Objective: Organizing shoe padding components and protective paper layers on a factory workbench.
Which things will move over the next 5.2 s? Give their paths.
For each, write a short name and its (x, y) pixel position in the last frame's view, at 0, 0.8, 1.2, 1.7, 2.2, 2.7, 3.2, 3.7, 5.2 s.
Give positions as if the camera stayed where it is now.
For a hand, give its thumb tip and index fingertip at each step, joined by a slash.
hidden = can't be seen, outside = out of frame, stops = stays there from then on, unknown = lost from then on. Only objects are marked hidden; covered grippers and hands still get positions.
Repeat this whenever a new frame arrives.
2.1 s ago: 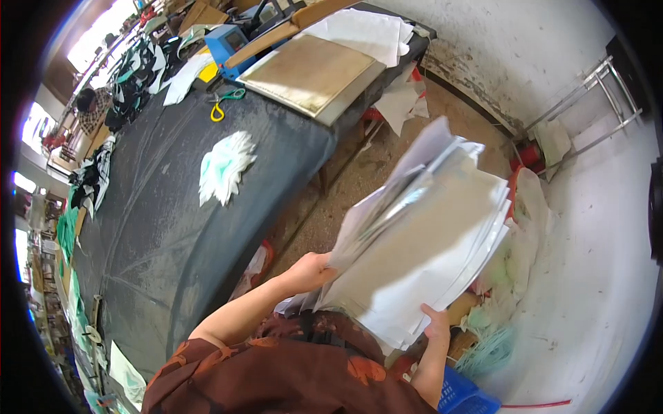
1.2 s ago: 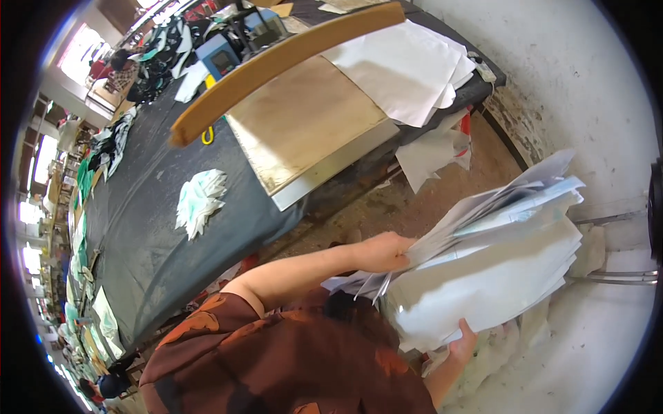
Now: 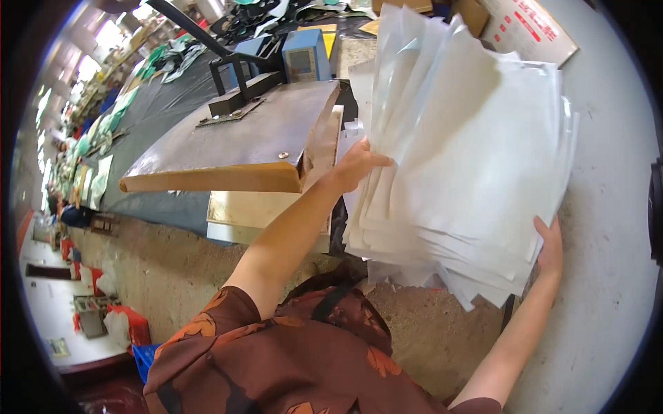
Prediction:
stack of white paper sheets: (466, 160) (434, 167) (439, 170) (455, 195) stops
paper sheet with green padding pieces: (408, 265) (408, 265) (408, 265) (408, 265) (403, 257) (419, 260) (410, 279) (409, 278) (415, 277)
left hand: (392, 164)/(390, 148) (378, 193)/(356, 173) (403, 241)/(398, 196) (405, 239)/(411, 216) (400, 304)/(409, 303) (391, 277)/(388, 264) (406, 257)/(392, 238) (411, 251)/(401, 249) (412, 252)/(402, 249)
right hand: (537, 223)/(541, 208) (492, 235)/(501, 232) (468, 178)/(468, 172) (479, 284)/(481, 283) (415, 255)/(417, 257) (430, 280)/(428, 277) (417, 314)/(416, 311) (423, 312)/(431, 317) (439, 260)/(439, 264)

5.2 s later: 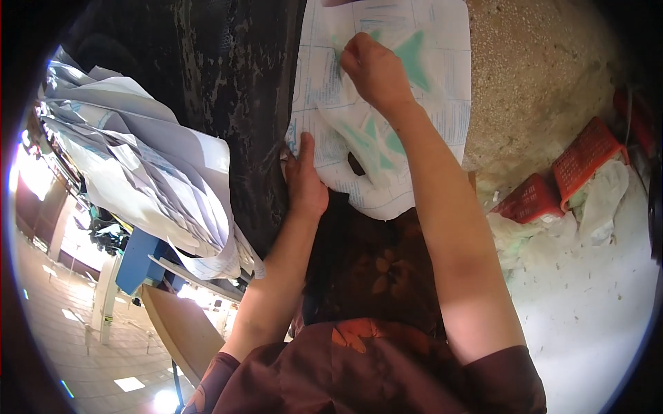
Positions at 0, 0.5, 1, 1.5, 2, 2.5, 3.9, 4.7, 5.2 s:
paper sheet with green padding pieces: (373, 109) (379, 115) (375, 111) (376, 97) (362, 94) (369, 91) (345, 87) (352, 88) (356, 96)
left hand: (304, 136)/(310, 127) (304, 132)/(307, 124) (295, 131)/(301, 124) (290, 132)/(302, 124) (277, 140)/(285, 132) (272, 146)/(280, 139) (317, 103)/(318, 93) (283, 105)/(279, 104) (336, 78)/(336, 72)
right hand: (344, 56)/(355, 54) (370, 47)/(377, 45) (413, 19)/(418, 18) (352, 131)/(364, 100) (419, 51)/(431, 44) (528, 74)/(526, 72) (393, 69)/(397, 52) (377, 31)/(380, 33) (367, 64)/(353, 42)

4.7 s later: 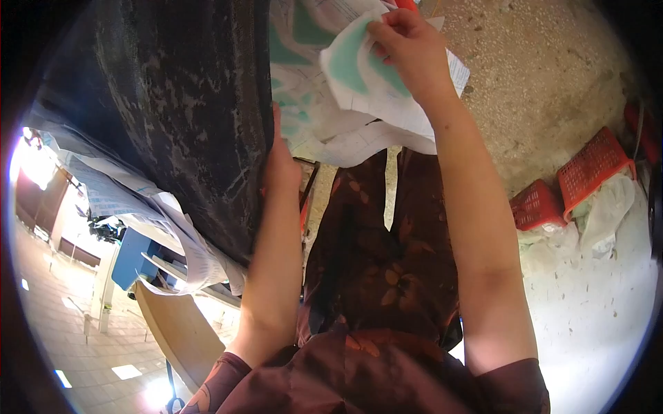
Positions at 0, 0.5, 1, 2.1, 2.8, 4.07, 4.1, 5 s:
paper sheet with green padding pieces: (347, 88) (348, 98) (338, 71) (348, 91) (337, 77) (325, 75) (325, 76) (315, 59)
left hand: (271, 107)/(269, 104) (323, 80)/(325, 73) (349, 87)/(321, 72) (271, 136)/(280, 134) (289, 122)/(284, 119) (309, 83)/(302, 71) (310, 82)/(303, 70) (317, 63)/(315, 53)
right hand: (372, 26)/(377, 28) (360, 64)/(344, 39) (354, 83)/(358, 76) (426, 39)/(430, 38) (413, 39)/(420, 24) (354, 87)/(364, 54) (354, 88)/(364, 53) (331, 54)/(331, 19)

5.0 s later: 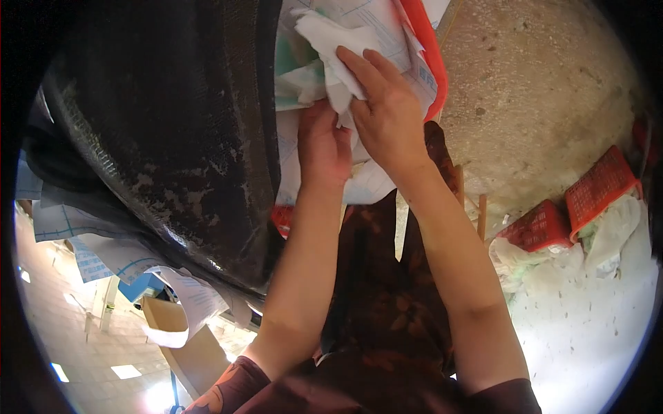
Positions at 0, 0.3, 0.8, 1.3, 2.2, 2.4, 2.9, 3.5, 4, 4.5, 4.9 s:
paper sheet with green padding pieces: (331, 93) (327, 93) (350, 103) (335, 100) (340, 133) (364, 139) (352, 128) (371, 150) (365, 133) (349, 117) (344, 128)
left hand: (333, 96)/(331, 83) (361, 118)/(355, 99) (277, 102)/(279, 107) (302, 114)/(311, 90) (307, 88)/(293, 88) (294, 106)/(292, 108) (286, 128)/(309, 109) (302, 115)/(307, 112) (300, 128)/(305, 121) (340, 161)/(321, 139) (349, 183)/(341, 131)
right hand: (349, 90)/(350, 52) (366, 77)/(372, 67) (391, 67)/(386, 62) (296, 132)/(303, 73) (367, 89)/(368, 98) (401, 75)/(411, 89) (362, 84)/(366, 82) (371, 123)/(369, 106) (416, 199)/(418, 146) (348, 175)/(369, 107) (360, 159)/(359, 125)

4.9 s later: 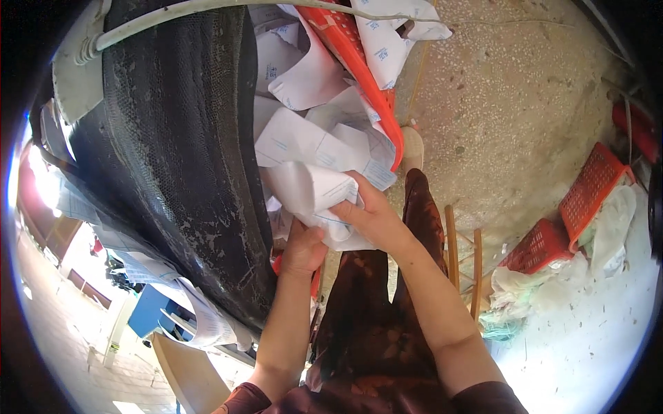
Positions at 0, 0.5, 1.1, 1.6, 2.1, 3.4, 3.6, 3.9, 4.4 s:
paper sheet with green padding pieces: (316, 186) (322, 184) (315, 163) (310, 200) (288, 244) (312, 211) (314, 212) (312, 213) (341, 204)
white paper scrap with blue logos: (388, 39) (388, 39) (388, 39) (388, 39) (388, 39) (445, 44) (482, 81) (493, 141) (478, 193)
left hand: (321, 231)/(317, 188) (324, 199)/(304, 178) (323, 180)/(311, 164) (322, 236)/(313, 206) (285, 288)/(302, 248) (320, 233)/(314, 220) (321, 232)/(316, 221) (309, 226)/(315, 221) (347, 222)/(342, 209)
right hand: (330, 211)/(328, 183) (343, 206)/(355, 193) (328, 202)/(355, 159) (319, 244)/(319, 208) (297, 287)/(295, 243) (492, 66)/(497, 65) (545, 87)/(539, 83) (551, 144)/(545, 140) (529, 248)/(518, 227)

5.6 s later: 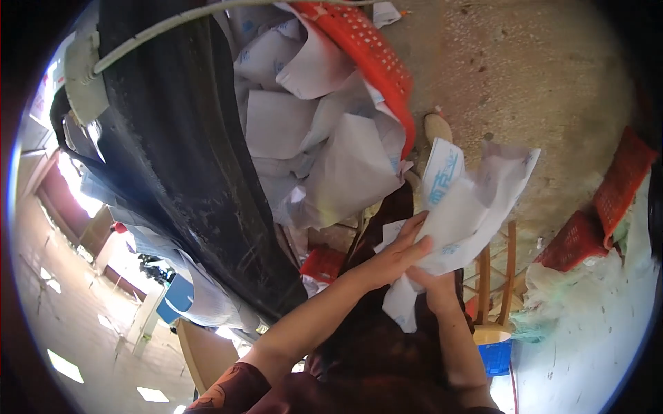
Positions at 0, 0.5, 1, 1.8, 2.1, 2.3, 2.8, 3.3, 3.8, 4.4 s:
white paper scrap with blue logos: (466, 212) (422, 208) (442, 227) (411, 256) (399, 272) (394, 266) (380, 265) (389, 287) (392, 284) (394, 291)
large blue-printed paper sheet: (347, 166) (347, 166) (347, 166) (347, 166) (347, 166) (347, 166) (347, 166) (308, 140) (321, 166) (363, 155)
left hand: (427, 238)/(434, 221) (498, 288)/(505, 246) (452, 295)/(430, 213) (425, 286)/(382, 230) (417, 297)/(381, 247) (414, 304)/(375, 266) (393, 282)/(386, 267) (394, 296)/(380, 270) (392, 291)/(376, 268) (393, 302)/(376, 280)
right hand: (407, 270)/(420, 240) (459, 271)/(453, 252) (477, 256)/(489, 233) (430, 267)/(434, 246) (415, 268)/(413, 245) (406, 270)/(412, 246) (396, 303)/(386, 272) (304, 207)/(298, 189) (329, 120)/(340, 112) (326, 195)/(315, 185)

